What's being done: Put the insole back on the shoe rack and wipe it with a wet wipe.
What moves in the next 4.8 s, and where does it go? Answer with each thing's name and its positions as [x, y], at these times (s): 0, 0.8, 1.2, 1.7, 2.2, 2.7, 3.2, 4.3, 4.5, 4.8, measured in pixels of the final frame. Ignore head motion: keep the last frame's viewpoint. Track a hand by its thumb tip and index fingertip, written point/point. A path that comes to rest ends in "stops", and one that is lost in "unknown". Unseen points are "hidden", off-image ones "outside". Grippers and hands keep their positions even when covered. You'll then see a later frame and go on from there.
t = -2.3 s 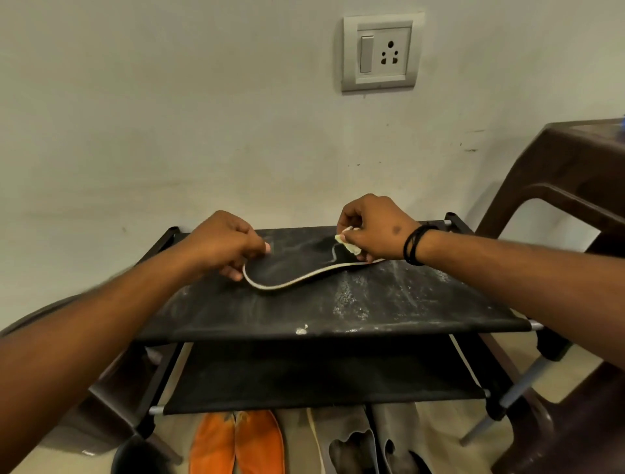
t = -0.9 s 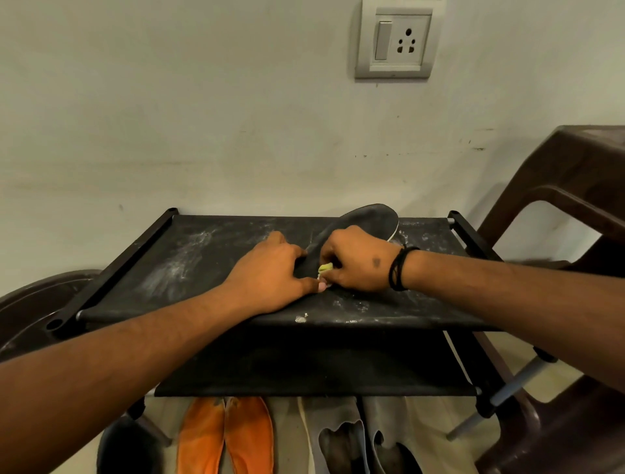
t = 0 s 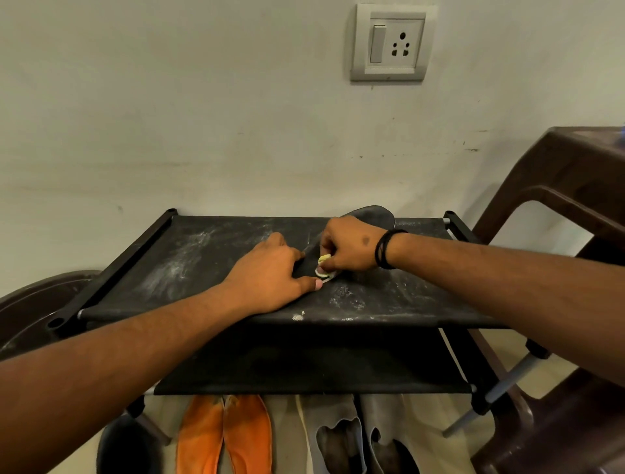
black insole with white edge: [315, 252] [313, 253] [312, 254] [314, 255] [314, 260] [311, 259] [311, 258] [317, 251] [318, 262] [317, 266]
crumpled white wet wipe: [323, 266] [321, 268] [320, 267] [323, 255] [318, 249] [324, 260] [324, 257] [334, 220] [340, 240] [337, 267]
left hand: [322, 279]/[302, 260] [322, 280]/[303, 262] [322, 280]/[302, 263] [323, 278]/[301, 260] [322, 279]/[298, 266] [322, 279]/[298, 267] [322, 279]/[299, 265] [300, 259]/[295, 251] [315, 267]/[302, 253] [334, 293]/[311, 263]
right hand: [322, 264]/[333, 262] [321, 272]/[331, 269] [320, 271]/[328, 269] [318, 256]/[322, 254] [316, 250]/[319, 247] [322, 265]/[328, 264] [322, 262]/[327, 261] [334, 219]/[333, 220] [336, 237]/[334, 240] [338, 260]/[336, 262]

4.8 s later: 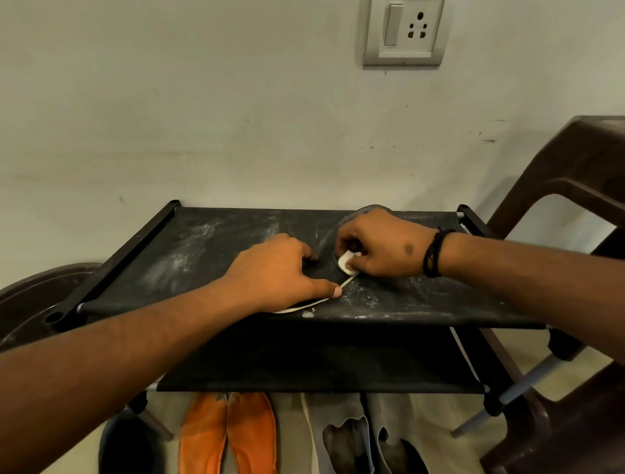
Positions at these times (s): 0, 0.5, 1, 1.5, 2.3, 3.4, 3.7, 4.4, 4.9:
black insole with white edge: [326, 261] [326, 261] [325, 262] [322, 260] [323, 260] [325, 259] [317, 260] [320, 267] [313, 265]
crumpled white wet wipe: [347, 262] [343, 262] [342, 262] [340, 276] [340, 273] [346, 271] [337, 278] [330, 262] [321, 268]
left hand: [344, 290]/[319, 257] [344, 287]/[319, 260] [343, 288]/[318, 268] [343, 288]/[318, 258] [342, 288]/[317, 266] [342, 285]/[319, 253] [341, 286]/[314, 280] [342, 286]/[316, 273] [340, 288]/[310, 278]
right hand: [348, 255]/[346, 257] [340, 257]/[343, 266] [340, 263]/[336, 264] [338, 275]/[336, 275] [338, 269]/[343, 270] [343, 265]/[343, 269] [332, 282]/[336, 282] [328, 264]/[329, 265] [323, 268]/[328, 268]

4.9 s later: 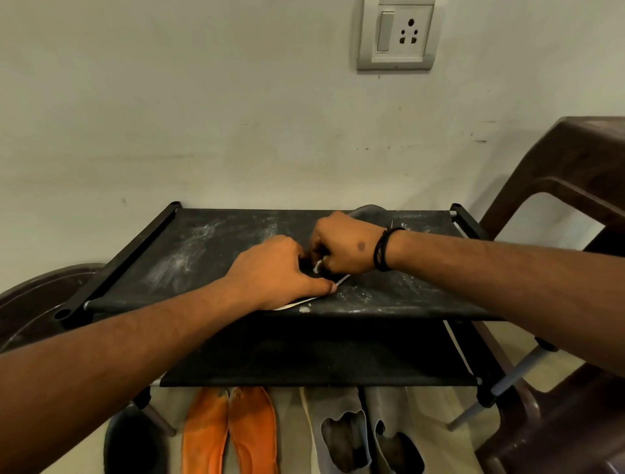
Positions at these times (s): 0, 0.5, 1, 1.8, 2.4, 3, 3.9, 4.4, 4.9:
black insole with white edge: [311, 263] [310, 262] [313, 262] [315, 260] [314, 265] [325, 251] [341, 276] stops
crumpled white wet wipe: [318, 266] [318, 265] [326, 262] [320, 248] [312, 263] [353, 188] [363, 254] [367, 247] [367, 237]
left hand: [336, 284]/[308, 276] [338, 284]/[303, 273] [339, 280]/[303, 271] [338, 281]/[301, 270] [337, 281]/[298, 276] [337, 273]/[304, 261] [365, 286]/[335, 282] [364, 289]/[336, 276] [363, 288]/[336, 275]
right hand: [320, 266]/[325, 265] [322, 258]/[326, 257] [323, 261]/[325, 258] [322, 245]/[323, 242] [311, 266]/[319, 266] [353, 188]/[346, 185] [364, 249]/[354, 257] [367, 242]/[357, 247] [365, 241]/[362, 234]

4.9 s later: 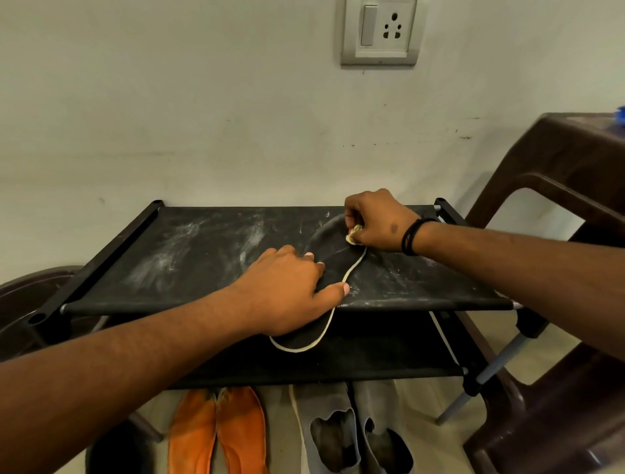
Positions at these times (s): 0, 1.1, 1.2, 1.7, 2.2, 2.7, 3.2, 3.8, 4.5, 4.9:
crumpled white wet wipe: [353, 235] [337, 257] [335, 263] [335, 262] [324, 262] [329, 252] [334, 244] [343, 236] [328, 242] [320, 246]
left hand: [348, 287]/[323, 274] [348, 286]/[320, 280] [350, 285]/[318, 283] [354, 290]/[313, 298] [355, 292]/[318, 294] [357, 292]/[317, 296] [353, 291]/[320, 290] [352, 291]/[317, 292] [350, 292]/[314, 298] [353, 296]/[318, 293]
right hand: [351, 239]/[349, 231] [338, 259]/[333, 249] [337, 262]/[334, 252] [335, 262]/[335, 256] [332, 255]/[329, 251] [332, 247]/[327, 245] [340, 236]/[333, 237] [343, 234]/[337, 239] [316, 261]/[311, 268] [322, 241]/[315, 244]

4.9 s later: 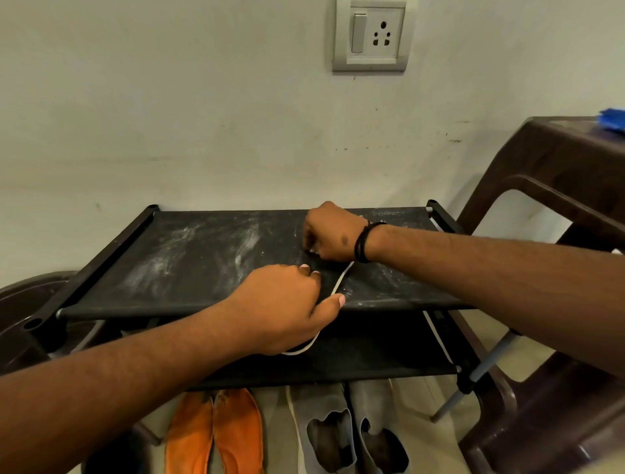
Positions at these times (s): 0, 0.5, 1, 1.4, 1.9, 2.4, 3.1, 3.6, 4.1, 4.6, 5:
black insole with white edge: [326, 275] [316, 261] [301, 266] [304, 266] [302, 265] [303, 264] [294, 264] stops
crumpled white wet wipe: [314, 248] [330, 229] [326, 257] [325, 258] [322, 254] [323, 253] [330, 231] [329, 240] [293, 245] stops
left hand: [346, 297]/[312, 295] [328, 294]/[314, 278] [332, 284]/[328, 264] [326, 282]/[321, 269] [326, 281]/[322, 270] [328, 280]/[320, 275] [327, 277]/[313, 282] [326, 281]/[316, 276] [313, 275]/[305, 279] stops
right hand: [316, 244]/[310, 247] [337, 220]/[327, 222] [322, 257]/[316, 259] [325, 255]/[319, 257] [323, 253]/[317, 254] [323, 255]/[319, 256] [330, 232]/[329, 230] [328, 241]/[325, 242] [300, 239]/[297, 240] [294, 245]/[292, 245] [296, 252]/[295, 252]

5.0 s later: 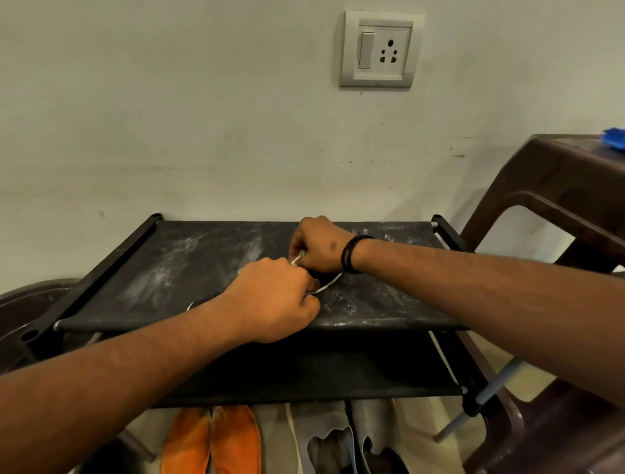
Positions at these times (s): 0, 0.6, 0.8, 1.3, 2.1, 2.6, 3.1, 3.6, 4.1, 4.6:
black insole with white edge: [295, 278] [295, 273] [289, 277] [288, 278] [283, 280] [272, 281] [268, 281] [268, 279] [281, 278] [281, 278]
crumpled white wet wipe: [298, 258] [339, 242] [326, 268] [335, 268] [318, 277] [286, 279] [277, 284] [280, 286] [327, 236] [312, 243]
left hand: [314, 289]/[311, 289] [316, 283]/[324, 277] [312, 285]/[309, 291] [305, 282]/[318, 285] [288, 290]/[288, 270] [292, 301]/[288, 285] [296, 312]/[286, 292] [295, 314]/[289, 285] [295, 303]/[291, 264] [297, 305]/[289, 263]
right hand: [299, 264]/[299, 264] [339, 243]/[335, 242] [325, 267]/[323, 271] [332, 274]/[331, 276] [315, 277]/[314, 279] [285, 280]/[283, 281] [286, 279]/[280, 282] [291, 280]/[287, 285] [327, 236]/[327, 234] [313, 243]/[313, 239]

